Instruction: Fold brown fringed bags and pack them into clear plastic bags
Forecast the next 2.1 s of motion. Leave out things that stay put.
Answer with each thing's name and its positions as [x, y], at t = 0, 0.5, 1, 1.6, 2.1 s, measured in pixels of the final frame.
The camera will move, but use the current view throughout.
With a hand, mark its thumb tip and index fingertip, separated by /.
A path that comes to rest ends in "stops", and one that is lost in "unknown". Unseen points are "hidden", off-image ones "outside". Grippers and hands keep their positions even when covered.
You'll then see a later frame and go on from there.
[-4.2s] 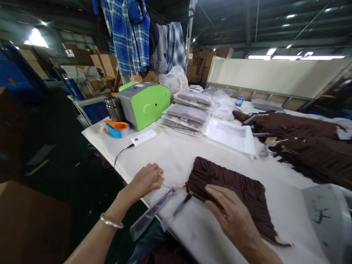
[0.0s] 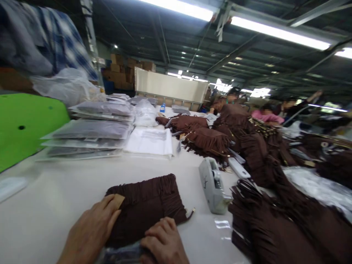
brown fringed bag with strap and tag: [147, 211] [145, 203] stops
right hand: [141, 254]/[141, 244] [209, 213]/[205, 215] [182, 183]/[180, 181] [162, 151]/[157, 149] [157, 154]/[159, 152]

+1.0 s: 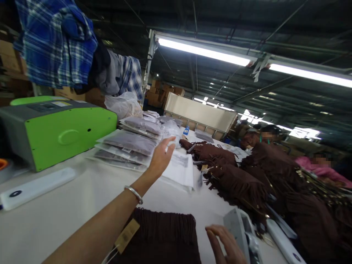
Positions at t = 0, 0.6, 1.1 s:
left hand: [173, 150]/[177, 143] [163, 170]/[165, 173] [166, 173]/[165, 170]
right hand: [209, 236]/[206, 232] [182, 178]/[177, 175] [177, 180]/[179, 179]

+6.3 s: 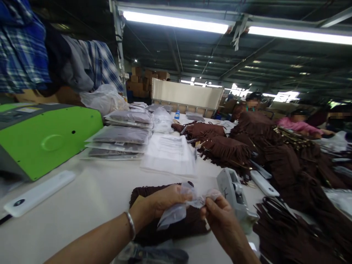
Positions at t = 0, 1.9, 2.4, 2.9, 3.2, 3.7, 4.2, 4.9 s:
small clear plastic bag: [184, 205] [158, 238] [160, 234] [155, 211] [162, 208] [161, 194] stops
left hand: [191, 192]/[193, 200] [156, 203]/[154, 208] [154, 207]/[154, 210] [147, 201]/[144, 205] [152, 200]/[149, 201] [123, 197]/[126, 189] [130, 192]/[131, 186] [148, 213]/[148, 189]

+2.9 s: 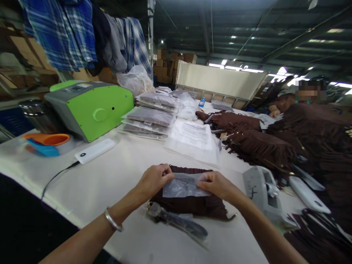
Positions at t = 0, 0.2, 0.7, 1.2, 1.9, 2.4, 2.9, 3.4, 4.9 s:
brown fringed bag with strap and tag: [188, 194] [188, 194] [188, 194] [187, 189] [189, 180] [185, 164] stops
large clear printed plastic bag: [193, 142] [193, 142] [193, 142] [193, 142] [193, 142] [193, 142] [193, 142] [189, 143] [188, 134]
left hand: [172, 175]/[169, 179] [176, 177]/[173, 176] [152, 167]/[153, 163] [158, 165]/[157, 161] [172, 186]/[172, 166] [174, 172]/[176, 160] [175, 161]/[176, 153] [181, 154]/[184, 156] unknown
right hand: [198, 186]/[201, 190] [206, 191]/[208, 188] [224, 177]/[221, 172] unknown

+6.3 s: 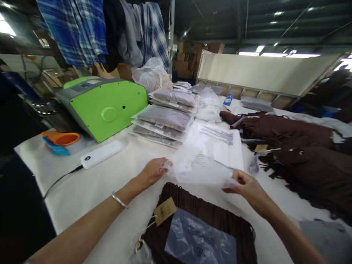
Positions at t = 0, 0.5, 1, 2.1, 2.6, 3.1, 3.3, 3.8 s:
brown fringed bag with strap and tag: [201, 233] [201, 233] [201, 233] [201, 233] [201, 233] [217, 263] [216, 237] [215, 226]
small clear plastic bag: [199, 242] [199, 242] [199, 242] [199, 242] [199, 242] [215, 253] [212, 228] hidden
large clear printed plastic bag: [201, 161] [200, 171] [199, 187] [223, 219] [220, 235] [216, 252] [215, 236] [207, 249]
left hand: [170, 168]/[168, 171] [169, 175]/[166, 192] [175, 218]/[172, 193] [160, 221]/[155, 232] unknown
right hand: [224, 183]/[238, 186] [223, 189]/[233, 193] [233, 192]/[238, 201] unknown

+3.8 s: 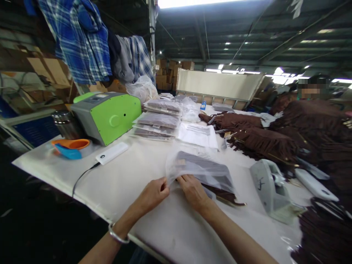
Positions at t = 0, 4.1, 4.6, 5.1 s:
brown fringed bag with strap and tag: [205, 177] hidden hidden [192, 176]
large clear printed plastic bag: [201, 170] [189, 175] [190, 178] [190, 186]
left hand: [168, 189]/[165, 192] [178, 205]/[179, 196] [154, 180]/[160, 176] [153, 198]/[156, 192]

